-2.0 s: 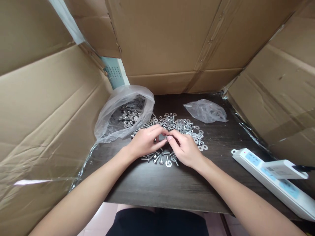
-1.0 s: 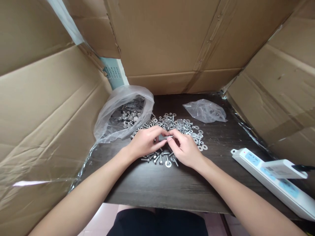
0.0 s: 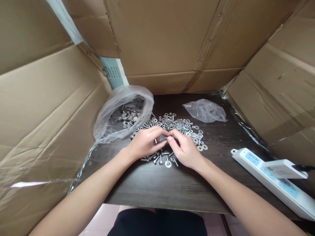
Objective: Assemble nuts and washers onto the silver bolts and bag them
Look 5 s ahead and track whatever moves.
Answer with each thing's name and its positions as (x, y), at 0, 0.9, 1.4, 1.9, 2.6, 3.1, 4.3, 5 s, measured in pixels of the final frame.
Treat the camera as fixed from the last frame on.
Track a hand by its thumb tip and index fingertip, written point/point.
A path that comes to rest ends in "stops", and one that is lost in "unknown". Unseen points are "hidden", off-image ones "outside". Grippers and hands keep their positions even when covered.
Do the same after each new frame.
silver bolt with nut and washer: (167, 138) (165, 137) (166, 137) (165, 138) (127, 115) hidden hidden hidden
left hand: (166, 140)/(168, 136) (163, 139)/(162, 141) (165, 139)/(165, 140) (167, 143)/(165, 140) (131, 113)/(129, 114) (143, 116)/(144, 115) (167, 136)/(177, 125) (159, 130)/(158, 128)
right hand: (169, 137)/(167, 141) (167, 139)/(166, 141) (168, 137)/(167, 141) (167, 138)/(168, 144) (171, 136)/(169, 135) stops

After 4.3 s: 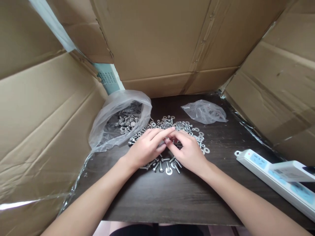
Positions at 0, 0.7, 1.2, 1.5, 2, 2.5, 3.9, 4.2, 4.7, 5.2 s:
silver hex bolt: hidden hidden hidden hidden hidden hidden (156, 132) (161, 139) stops
small silver washer: hidden hidden hidden hidden hidden hidden (159, 130) (164, 138) stops
left hand: (165, 141)/(175, 130) (156, 135)/(155, 133) (153, 137)/(153, 136) (151, 130)/(152, 128) (154, 136)/(152, 133) (154, 136)/(154, 135) (156, 133)/(157, 132) (162, 140)/(162, 138) stops
right hand: (167, 139)/(167, 141) (170, 139)/(166, 140) (176, 139)/(169, 139) (166, 150)/(158, 148) (166, 147)/(159, 145) (167, 147)/(160, 141) (166, 149)/(155, 134) (169, 140)/(162, 135) stops

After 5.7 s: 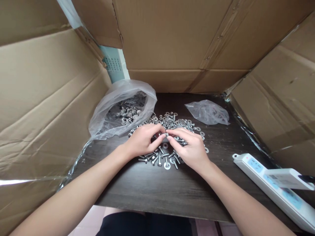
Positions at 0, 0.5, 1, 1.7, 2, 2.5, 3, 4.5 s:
left hand: (165, 136)/(164, 136) (166, 136)/(167, 136) (173, 141)/(171, 141) (167, 136)/(165, 135) (166, 136)/(165, 135) (166, 136)/(165, 136) (166, 135)/(164, 136) (166, 138)/(167, 136)
right hand: (170, 136)/(164, 133) (170, 134)/(171, 140) (176, 132)/(183, 150) (179, 138)/(178, 146) (172, 139)/(169, 137) (173, 140)/(169, 136) (169, 144)/(171, 148) (169, 136)/(168, 142)

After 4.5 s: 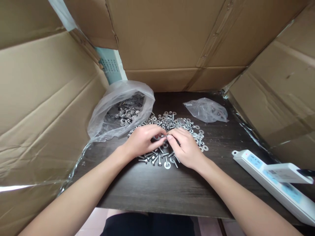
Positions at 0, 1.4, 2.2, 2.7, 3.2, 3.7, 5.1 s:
silver hex bolt: (164, 136) (164, 135) (165, 130) (167, 118) (166, 124) stops
left hand: (165, 138)/(166, 136) (163, 138)/(165, 135) (165, 133)/(165, 131) (166, 120)/(166, 119) (165, 127)/(165, 125) stops
right hand: (168, 136)/(167, 141) (168, 138)/(165, 138) (168, 132)/(164, 133) (169, 119)/(165, 119) (169, 125)/(164, 126) stops

